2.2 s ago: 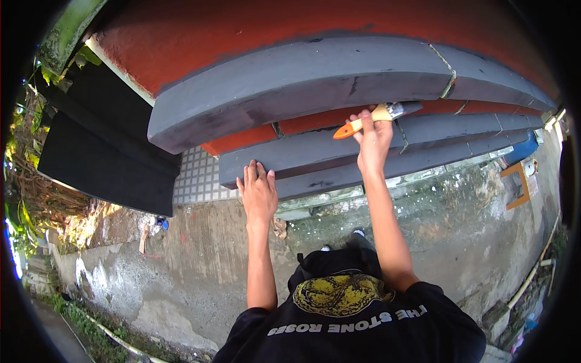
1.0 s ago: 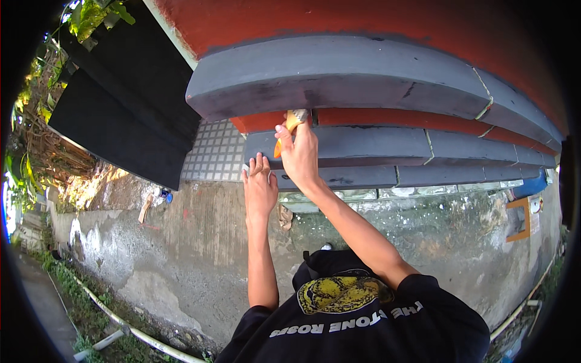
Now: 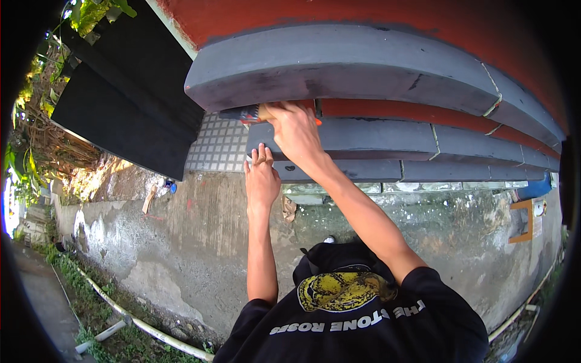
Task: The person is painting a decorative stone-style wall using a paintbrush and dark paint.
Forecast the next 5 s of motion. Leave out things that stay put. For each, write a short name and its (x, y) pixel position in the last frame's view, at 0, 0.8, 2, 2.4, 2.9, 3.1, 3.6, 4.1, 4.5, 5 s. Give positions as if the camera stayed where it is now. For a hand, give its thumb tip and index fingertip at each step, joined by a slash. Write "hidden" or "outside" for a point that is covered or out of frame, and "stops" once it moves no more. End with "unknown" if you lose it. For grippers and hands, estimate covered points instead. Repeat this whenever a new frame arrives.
paintbrush with orange-tipped wooden handle: (266, 113) (402, 119) (458, 199) (402, 303) (423, 304) (436, 300) (426, 308) (469, 288) (513, 267) (537, 249)
left hand: (268, 172)/(266, 149) (266, 175)/(265, 150) (307, 178)/(306, 173) (363, 221)/(355, 222) (393, 230)/(385, 228) (419, 226)/(412, 223) (447, 215)/(442, 213) (489, 204)/(486, 205) (498, 203)/(494, 203) (521, 200)/(520, 201)
right hand: (278, 116)/(273, 104) (386, 116)/(393, 106) (451, 204)/(454, 201) (399, 302)/(395, 307) (419, 305)/(415, 308) (433, 302)/(430, 303) (425, 306)/(422, 305) (466, 288)/(465, 288) (513, 265)/(512, 268) (538, 247)/(536, 250)

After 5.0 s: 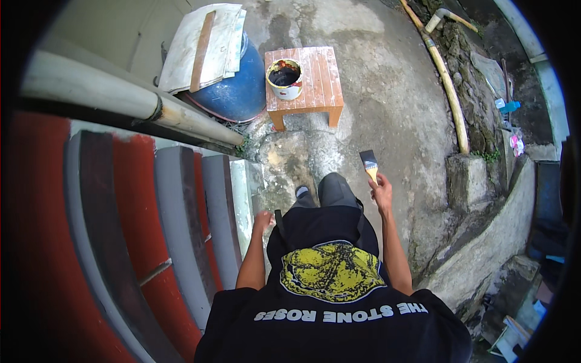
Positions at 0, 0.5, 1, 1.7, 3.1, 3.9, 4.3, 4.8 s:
paintbrush with orange-tipped wooden handle: (372, 172) (336, 88) (299, 62) (279, 81) (279, 81) (306, 78) (325, 108) (267, 191)
left hand: (271, 213)/(273, 219) (280, 167)/(281, 168) (276, 101)/(272, 103) (274, 93)/(279, 99) (275, 91)/(278, 96) (285, 173)/(288, 176) (340, 234)/(339, 238) (349, 269)/(351, 266)
right hand: (370, 181)/(374, 174) (345, 96)/(343, 91) (307, 66)/(308, 64) (283, 77)/(281, 78) (281, 77)/(280, 79) (320, 72)/(316, 73) (338, 101)/(334, 103) (270, 178)/(270, 181)

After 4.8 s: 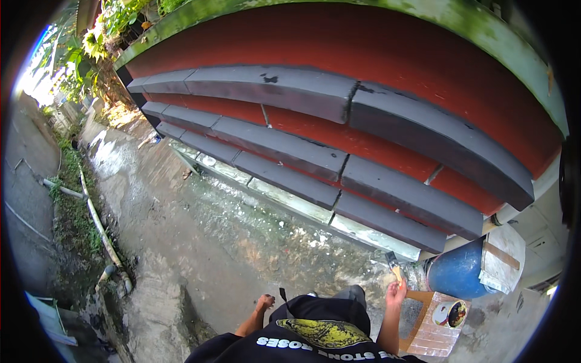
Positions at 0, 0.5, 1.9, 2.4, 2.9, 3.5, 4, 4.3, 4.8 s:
paintbrush with orange-tipped wooden handle: (397, 272) (306, 216) (285, 133) (303, 141) (320, 149) (308, 140) (308, 122) (298, 123) (313, 119)
left hand: (274, 298)/(275, 301) (258, 261)/(261, 261) (248, 145)/(249, 134) unknown
right hand: (405, 280)/(402, 278) (322, 219)/(316, 217) (279, 147)/(281, 140) (297, 154)/(300, 148) (308, 162)/(313, 157) (300, 153)/(303, 146) (298, 138)/(301, 130) (292, 135)/(294, 126) (302, 139)/(305, 129)

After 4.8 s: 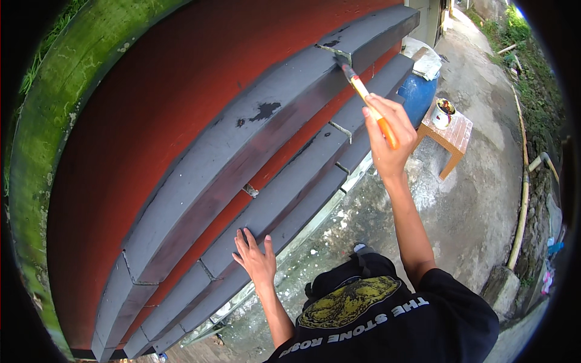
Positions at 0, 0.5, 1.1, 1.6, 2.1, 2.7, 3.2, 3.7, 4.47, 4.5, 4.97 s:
paintbrush with orange-tipped wooden handle: (361, 91) (308, 173) (384, 99) (326, 158) (344, 135) (274, 213) (373, 110) (293, 193) (363, 103) (372, 93) (379, 92)
right hand: (369, 117)/(371, 103) (327, 189)/(326, 176) (391, 115)/(392, 105) (346, 170)/(347, 157) (355, 154)/(358, 141) (294, 226)/(292, 217) (384, 122)/(384, 113) (315, 201)/(315, 186) (380, 125)/(380, 111) (384, 117)/(384, 104) (389, 113)/(391, 101)

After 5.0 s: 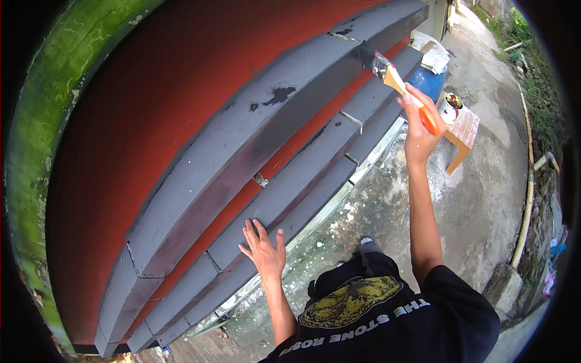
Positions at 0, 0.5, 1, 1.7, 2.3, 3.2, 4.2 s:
paintbrush with orange-tipped wooden handle: (394, 81) (363, 101) (316, 164) (371, 124) (327, 159) (326, 140) (258, 233)
right hand: (404, 102)/(406, 90) (375, 124)/(379, 110) (332, 185)/(332, 173) (378, 146)/(381, 136) (341, 178)/(342, 166) (345, 157)/(346, 146) (290, 242)/(284, 239)

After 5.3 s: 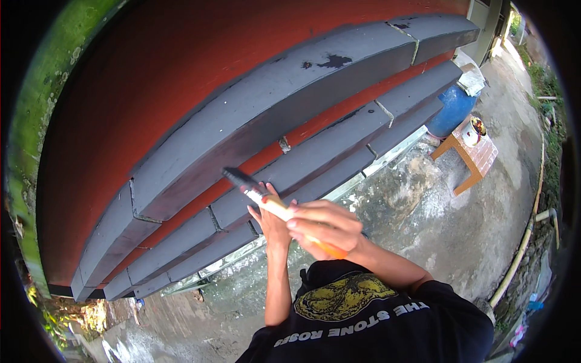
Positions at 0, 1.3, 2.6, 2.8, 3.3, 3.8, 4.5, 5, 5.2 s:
paintbrush with orange-tipped wooden handle: (277, 209) (245, 237) (271, 201) (193, 240) (233, 213) (232, 221) (184, 246) (173, 251) (205, 220)
left hand: (293, 202)/(267, 185) (251, 235)/(230, 239) (269, 191)/(258, 191) (196, 234)/(190, 235) (233, 209)/(223, 212) (232, 219)/(221, 222) (188, 238)/(179, 243) (175, 239)/(166, 245) (205, 217)/(193, 221)
right hand: (301, 225)/(299, 217) (310, 240)/(294, 231) (347, 141)/(337, 134) (346, 140)/(336, 133) (334, 155)/(328, 144) (333, 153)/(329, 143) unknown

